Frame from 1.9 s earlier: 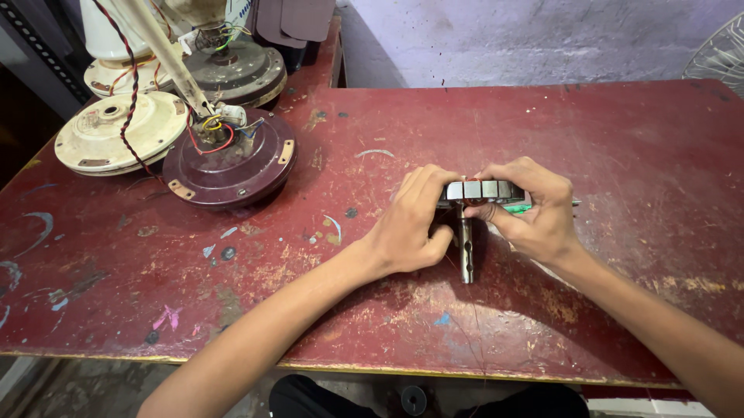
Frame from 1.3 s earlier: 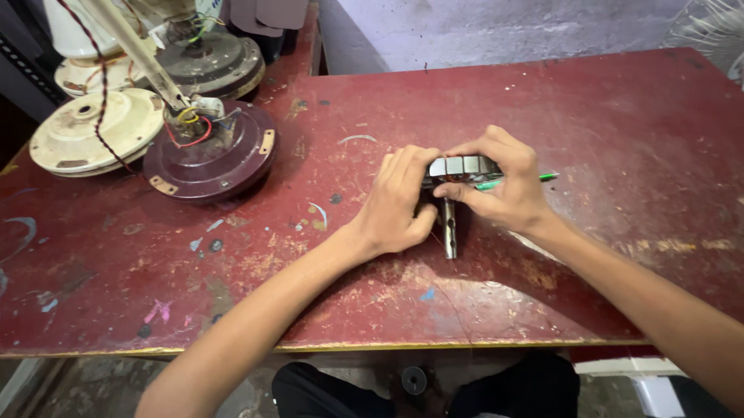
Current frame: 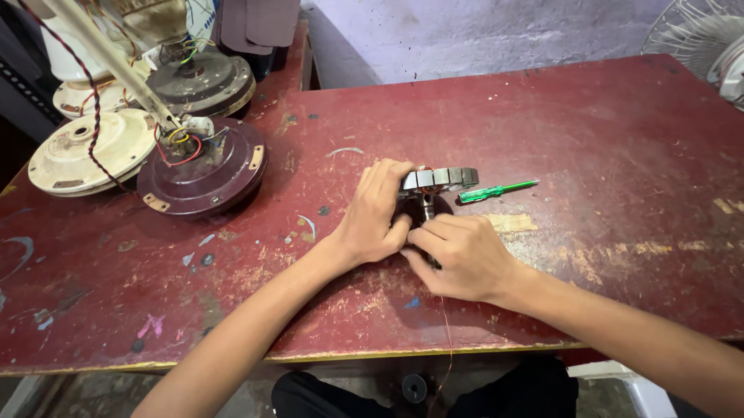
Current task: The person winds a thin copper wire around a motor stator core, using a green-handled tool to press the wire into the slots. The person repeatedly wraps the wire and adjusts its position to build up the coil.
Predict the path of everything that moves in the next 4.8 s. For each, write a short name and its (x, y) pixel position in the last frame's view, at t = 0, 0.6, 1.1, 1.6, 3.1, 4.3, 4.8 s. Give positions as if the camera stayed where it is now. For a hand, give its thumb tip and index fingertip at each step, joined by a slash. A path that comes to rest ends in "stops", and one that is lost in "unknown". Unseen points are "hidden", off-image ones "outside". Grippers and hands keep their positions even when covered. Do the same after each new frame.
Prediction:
metal motor stator core with shaft: (431, 188) (426, 189) (454, 190) (432, 184) stops
thin copper wire: (446, 319) (416, 241) (444, 236) (442, 222) (435, 167) (444, 150) (513, 222)
left hand: (401, 216)/(410, 167) (422, 201)/(422, 161) (456, 202)/(459, 171) (444, 190)/(431, 172) (434, 199)/(427, 173) (446, 195)/(422, 176) (437, 204)/(425, 176)
right hand: (406, 257)/(415, 246) (441, 259)/(432, 256) (451, 249)/(461, 251) (455, 237)/(479, 243) (432, 161)/(473, 141) (451, 136)/(450, 138) (450, 150)/(459, 152)

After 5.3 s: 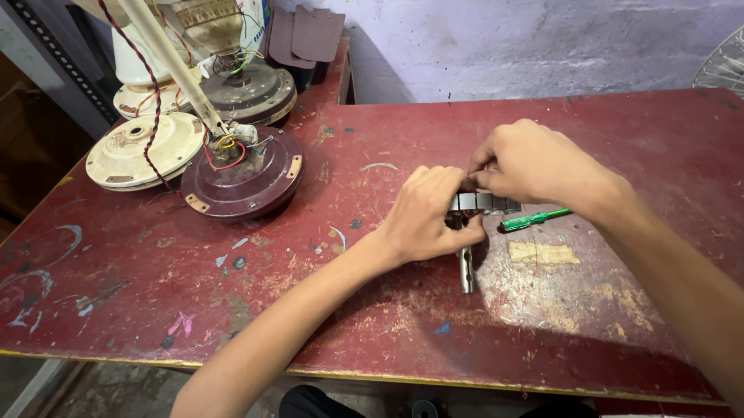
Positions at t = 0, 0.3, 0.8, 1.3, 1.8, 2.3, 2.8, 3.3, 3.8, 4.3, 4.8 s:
thin copper wire: (536, 250) (543, 238) (501, 169) (525, 255) (536, 273) (549, 289) (538, 312) (501, 297) (493, 301) (493, 306) (491, 309)
left hand: (479, 221)/(460, 194) (480, 222)/(462, 195) (476, 222)/(462, 195) (473, 219)/(466, 165) (475, 222)/(460, 195) (470, 223)/(461, 193) (456, 217)/(460, 192) (464, 224)/(466, 189) (461, 221)/(462, 160) (466, 222)/(466, 168) (461, 220)/(464, 169)
right hand: (481, 177)/(479, 171) (482, 178)/(493, 173) (522, 190)/(533, 188) (490, 184)/(477, 178) (485, 196)/(478, 191) (491, 231)/(476, 226) (493, 237)/(496, 238) (493, 233)/(504, 170) (478, 225)/(473, 189) (484, 212)/(493, 207) (494, 214)/(485, 197)

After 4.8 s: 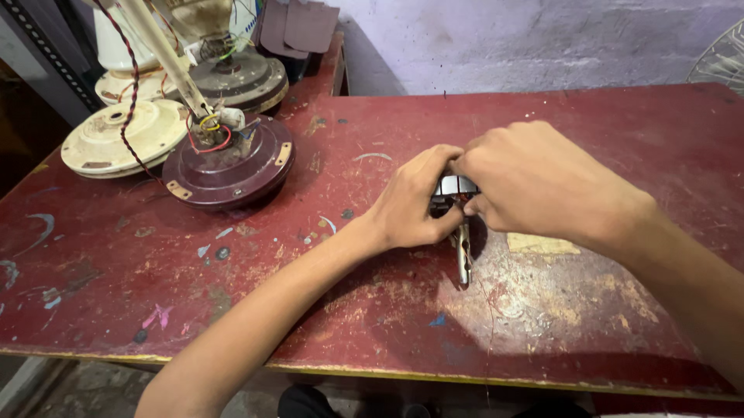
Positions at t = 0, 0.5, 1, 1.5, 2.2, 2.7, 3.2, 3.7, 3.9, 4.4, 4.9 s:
thin copper wire: (488, 296) (490, 297) (490, 304) (489, 300) (488, 294) (486, 298) (487, 302) (486, 303) (487, 301) (487, 305) (479, 322)
left hand: (457, 207)/(461, 154) (460, 203)/(460, 158) (462, 205)/(461, 161) (463, 204)/(462, 162) (461, 202)/(463, 158) (462, 205)/(461, 162) (456, 206)/(463, 165) (461, 207)/(460, 169) (462, 206)/(459, 169) (463, 208)/(461, 167) (457, 209)/(461, 160)
right hand: (492, 199)/(482, 182) (478, 202)/(470, 175) (475, 212)/(472, 171) (470, 211)/(468, 171) (476, 206)/(465, 171) (479, 205)/(466, 172) (474, 202)/(474, 180) (482, 201)/(475, 179) (483, 199)/(469, 175) (477, 206)/(477, 183) (456, 283)/(497, 260)

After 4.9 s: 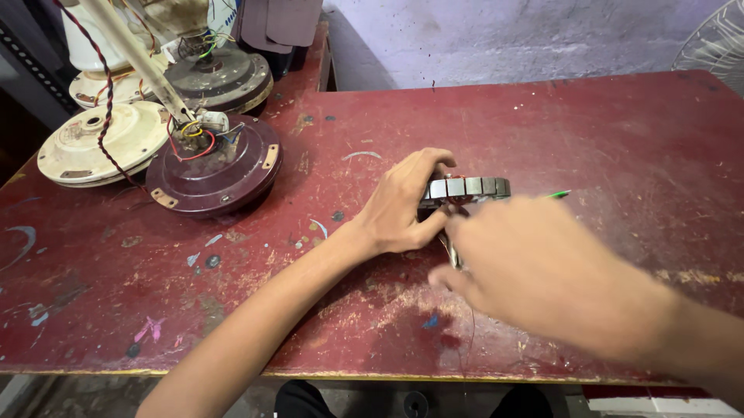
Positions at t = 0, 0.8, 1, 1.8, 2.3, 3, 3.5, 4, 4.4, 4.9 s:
thin copper wire: (472, 325) (494, 322) (498, 301) (560, 256) (556, 257) (535, 248) (525, 245) (522, 220) (546, 249) (538, 257)
left hand: (447, 210)/(450, 161) (460, 212)/(457, 174) (465, 216)/(458, 171) (466, 214)/(459, 174) (465, 213)/(460, 174) (465, 212)/(457, 177) (459, 214)/(464, 173) (459, 214)/(457, 176) (463, 213)/(452, 164) (467, 212)/(457, 156)
right hand: (448, 287)/(488, 262) (468, 260)/(469, 257) (513, 257)/(503, 260) (519, 180)/(522, 177) (525, 172)/(521, 167) (470, 163)/(480, 151) (471, 168)/(470, 156) (499, 168)/(523, 144) (519, 182)/(535, 186) (499, 186)/(496, 185)

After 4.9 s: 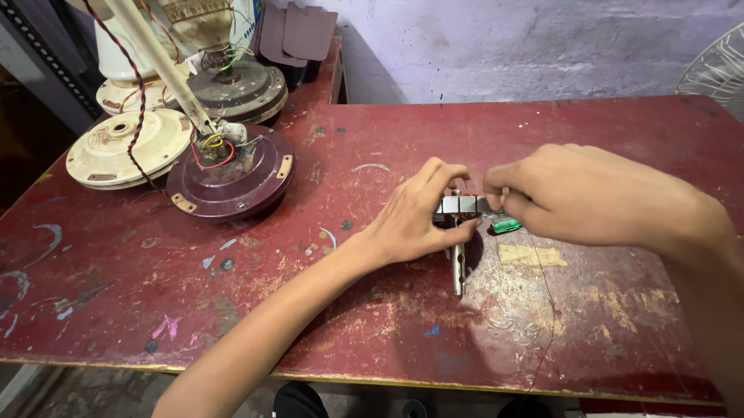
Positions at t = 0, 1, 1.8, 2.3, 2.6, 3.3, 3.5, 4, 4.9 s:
thin copper wire: (543, 273) (533, 318) (499, 321) (471, 269) stops
left hand: (474, 226)/(466, 172) (466, 231)/(448, 192) (457, 223)/(446, 196) (458, 225)/(450, 193) (460, 228)/(447, 194) (455, 224)/(443, 194) (454, 224)/(445, 192) (457, 225)/(449, 192) (445, 224)/(445, 191)
right hand: (506, 203)/(504, 201) (499, 258)/(502, 261) (479, 267)/(481, 265) (481, 233)/(469, 173) (472, 231)/(463, 191) (466, 231)/(451, 194) (470, 229)/(474, 199) (472, 224)/(473, 191) (470, 228)/(476, 193)

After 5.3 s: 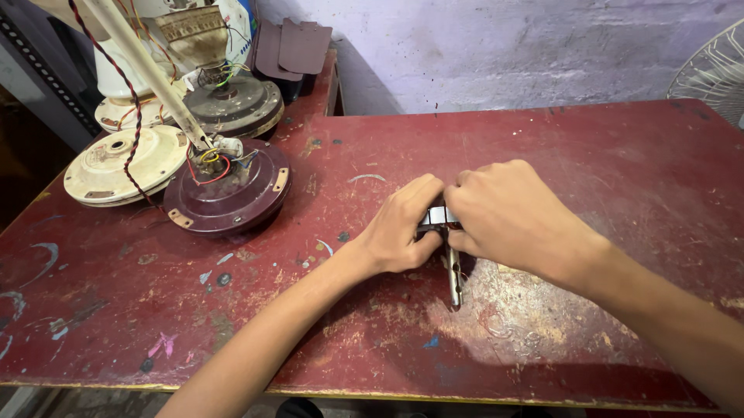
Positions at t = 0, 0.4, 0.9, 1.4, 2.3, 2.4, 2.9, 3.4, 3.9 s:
metal motor stator core with shaft: (443, 223) (445, 223) (450, 221) (460, 221) (455, 220) stops
green-handled screwdriver: (499, 239) (499, 239) (499, 239) (499, 239) (520, 119) (516, 118) (492, 157) (493, 157) (490, 184)
left hand: (432, 233)/(434, 200) (434, 235)/(436, 199) (459, 238)/(449, 191) (468, 235)/(457, 205) (464, 232)/(453, 202) (464, 233)/(451, 208) (466, 235)/(451, 211) (466, 235)/(454, 210) (466, 235)/(446, 208)
right hand: (456, 238)/(472, 212) (463, 239)/(472, 208) (468, 236)/(467, 204) (536, 215)/(515, 189) (515, 139)/(524, 133) (512, 146)/(511, 141) (484, 178)/(478, 162) (485, 184)/(491, 170) (475, 206)/(496, 189)

